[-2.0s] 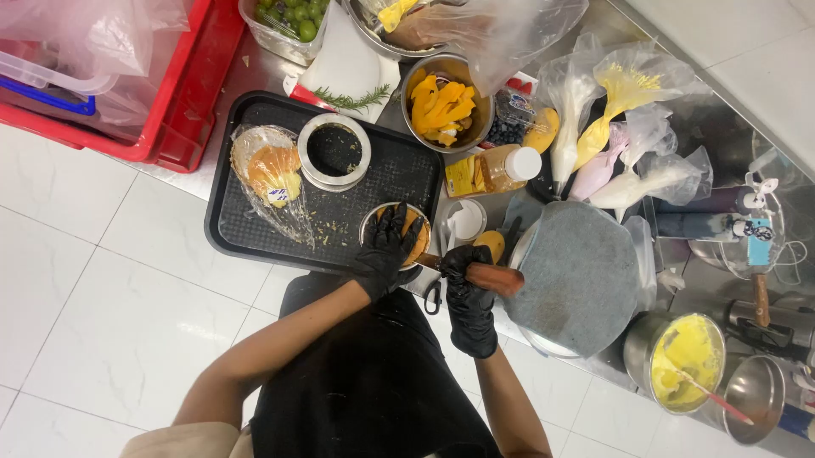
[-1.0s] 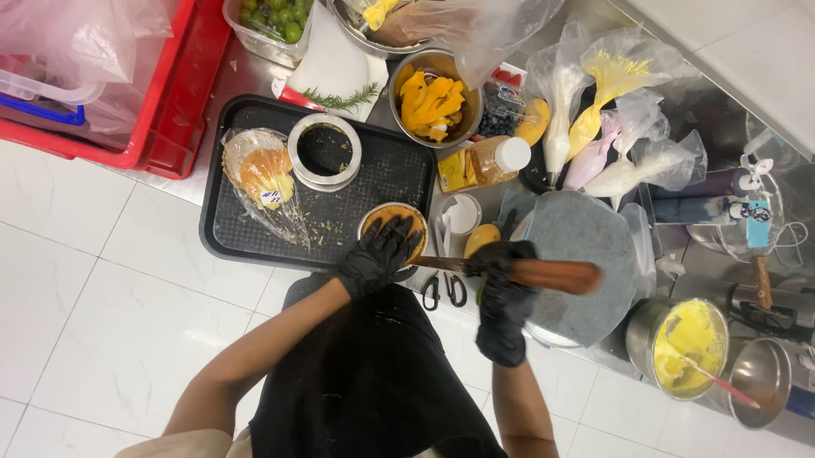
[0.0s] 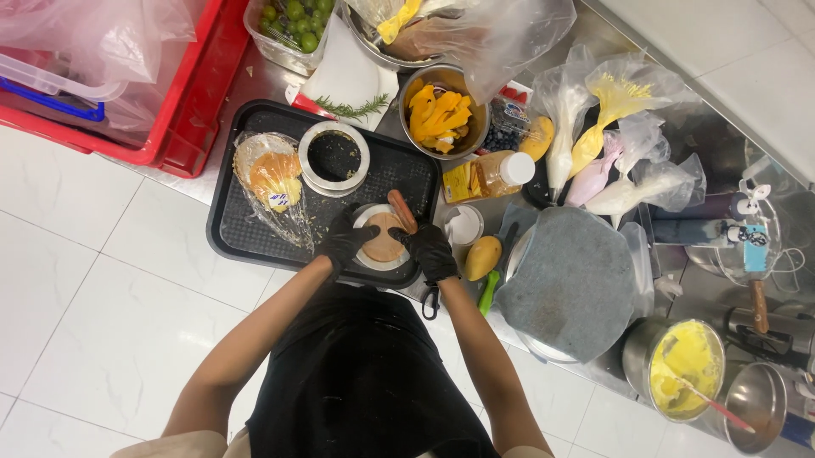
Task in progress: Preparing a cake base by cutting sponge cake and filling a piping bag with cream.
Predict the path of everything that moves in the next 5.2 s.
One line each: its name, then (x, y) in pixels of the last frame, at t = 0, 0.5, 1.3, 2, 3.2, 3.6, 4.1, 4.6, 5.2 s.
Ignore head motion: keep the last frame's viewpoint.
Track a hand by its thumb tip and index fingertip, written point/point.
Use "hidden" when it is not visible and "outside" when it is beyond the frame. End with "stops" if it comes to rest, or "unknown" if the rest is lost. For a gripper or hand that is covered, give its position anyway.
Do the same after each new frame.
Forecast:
long serrated knife with wooden handle: (410, 224) (407, 232) (439, 223) (405, 241) (425, 255) (425, 256) (419, 244) (416, 228) (414, 221)
round metal cake pan: (381, 237) (376, 234) (369, 219) (265, 216) (247, 212) stops
round yellow sponge cake: (382, 237) (377, 234) (377, 224) (377, 224) (377, 224) (377, 224) (377, 224) (377, 224) (382, 211)
round parchment liner: hidden hidden hidden (376, 232) (378, 231) (377, 227) (386, 211) (372, 198) (368, 205)
left hand: (378, 228)/(368, 209) (377, 263)/(384, 235) (378, 261)/(378, 238) (209, 202)/(236, 202) (354, 243)/(357, 230) (354, 243)/(359, 233) (373, 232)/(371, 224) (380, 215)/(380, 213) (365, 201)/(370, 200)
right hand: (390, 234)/(414, 240) (398, 236)/(410, 232) (421, 219)/(429, 204) (391, 246)/(401, 237) (413, 259)/(421, 245) (414, 265)/(419, 253) (401, 248)/(411, 239) (395, 230)/(414, 217) (392, 225)/(419, 219)

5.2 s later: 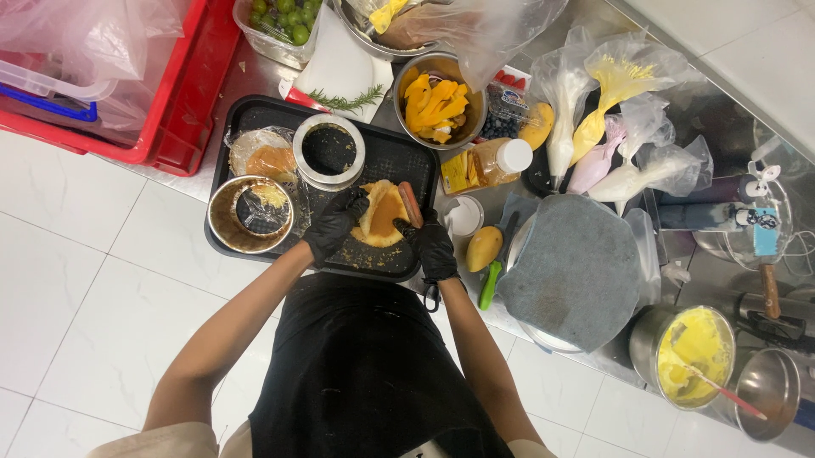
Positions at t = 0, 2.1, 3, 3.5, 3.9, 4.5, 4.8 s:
long serrated knife with wooden handle: (416, 219) (465, 297) (427, 292) (439, 283) (418, 242) (414, 239) (417, 256)
round yellow sponge cake: (381, 214) (369, 210) (398, 202) (407, 205) stops
round parchment liner: (369, 204) (259, 206) stops
left hand: (366, 200)/(372, 199) (391, 239)/(376, 179) (390, 231)/(359, 183) (395, 227)/(351, 185) (400, 242)/(389, 171) stops
right hand: (394, 224)/(422, 216) (485, 351)/(471, 321) (446, 334)/(445, 304) (465, 324)/(459, 308) (428, 305)/(428, 288) (426, 300)/(424, 283) (430, 312)/(432, 288)

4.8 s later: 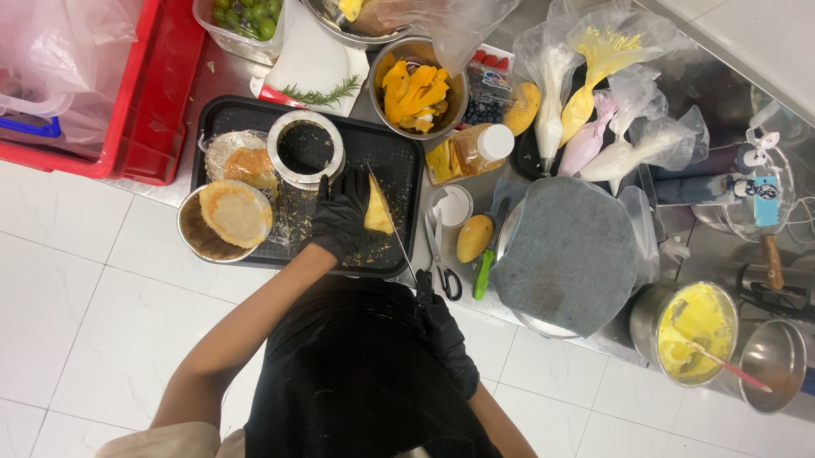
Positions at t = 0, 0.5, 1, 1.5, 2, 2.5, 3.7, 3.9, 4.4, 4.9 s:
long serrated knife with wooden handle: (404, 252) (404, 253) (401, 249) (399, 251) (401, 254) (400, 239) (395, 255) (394, 255) (391, 250) (388, 242)
left hand: (384, 241)/(361, 170) (382, 241)/(360, 172) (380, 239)/(359, 172) (375, 234)/(359, 174) (351, 211)/(353, 175) (351, 218)/(348, 177) stops
right hand: (420, 309)/(420, 284) (420, 316)/(420, 291) (417, 301)/(412, 282) (412, 303)/(412, 280) (411, 302)/(410, 283) (416, 295)/(410, 278) (408, 300)/(406, 283) (410, 294)/(407, 293) (405, 297)/(402, 272) (401, 289)/(399, 279)

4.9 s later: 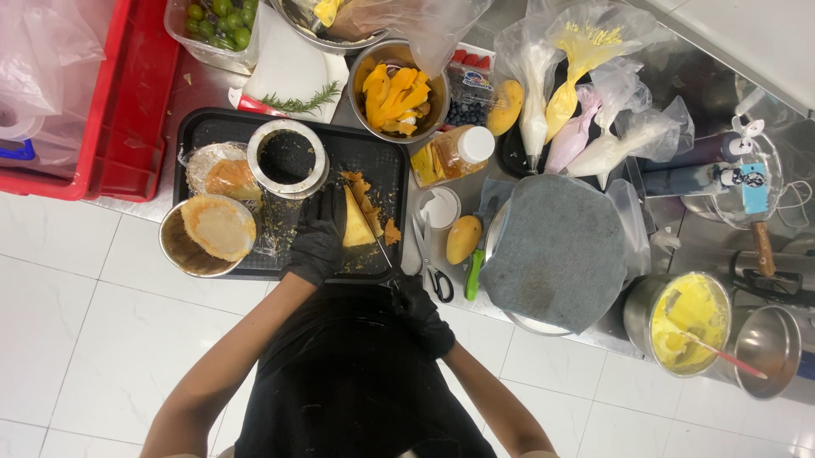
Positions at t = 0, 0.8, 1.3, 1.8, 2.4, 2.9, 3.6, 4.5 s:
long serrated knife with wooden handle: (379, 244) (387, 255) (396, 266) (411, 268) (393, 248) (392, 247) (383, 251) (422, 254)
round yellow sponge cake: (349, 218) (349, 215) (348, 214) (349, 214) (351, 217) (354, 217) (355, 213) (365, 207)
left hand: (336, 227)/(336, 187) (336, 226)/(335, 186) (340, 233)/(331, 185) (356, 238)/(330, 184) (334, 228)/(332, 188) (341, 244)/(332, 186) (360, 224)/(325, 195) (369, 218)/(347, 185)
right hand: (395, 291)/(392, 281) (405, 302)/(401, 284) (420, 319)/(415, 307) (427, 321)/(427, 312) (413, 304)/(407, 286) (411, 298)/(407, 280) (403, 308)/(401, 289) (430, 292)/(417, 294)

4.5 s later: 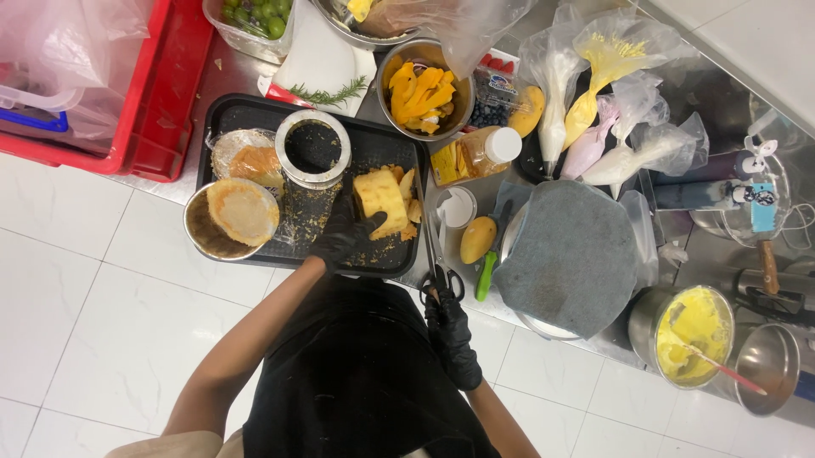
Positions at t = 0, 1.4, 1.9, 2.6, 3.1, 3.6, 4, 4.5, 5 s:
long serrated knife with wooden handle: (430, 254) (397, 254) (400, 247) (403, 254) (403, 256) (401, 257) (394, 240) stops
round yellow sponge cake: (379, 204) (338, 219) (368, 213) (370, 209) (371, 205) stops
left hand: (383, 215)/(363, 181) (348, 203)/(325, 181) (375, 205)/(333, 185) (374, 230)/(359, 175) (379, 229)/(359, 170) (371, 226)/(357, 173) (362, 219)/(357, 173) (363, 217)/(356, 174) (374, 227)/(355, 171)
right hand: (436, 292)/(424, 294) (411, 307)/(412, 293) (408, 297)/(410, 271) (423, 302)/(415, 287) (415, 305)/(414, 284) (414, 305)/(412, 286) (407, 299)/(409, 275) stops

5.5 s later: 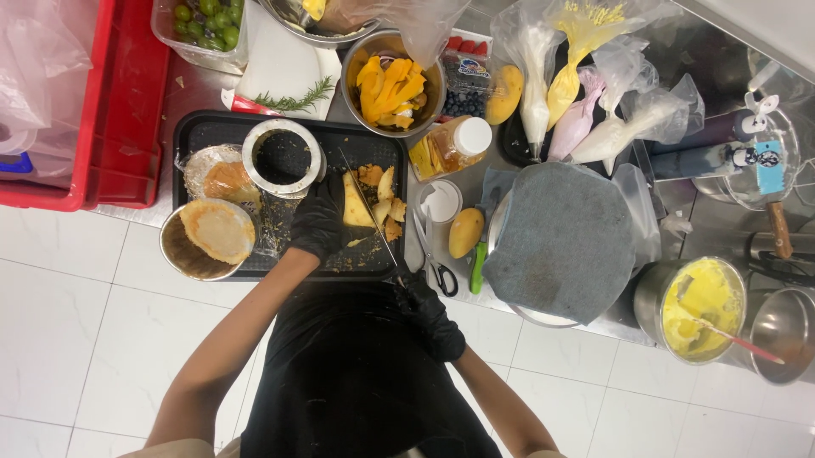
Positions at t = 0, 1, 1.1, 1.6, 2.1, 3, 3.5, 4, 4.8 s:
long serrated knife with wooden handle: (382, 234) (375, 223) (385, 244) (380, 238) (379, 236) (394, 263) (393, 260) (390, 251) (382, 235)
right hand: (400, 292)/(399, 275) (392, 282)/(390, 264) (400, 290)/(397, 271) (396, 293)/(393, 275) (393, 296)/(392, 275) (414, 303)/(409, 282) (406, 302)/(404, 280) (403, 294)/(400, 275) (398, 297)/(397, 281)

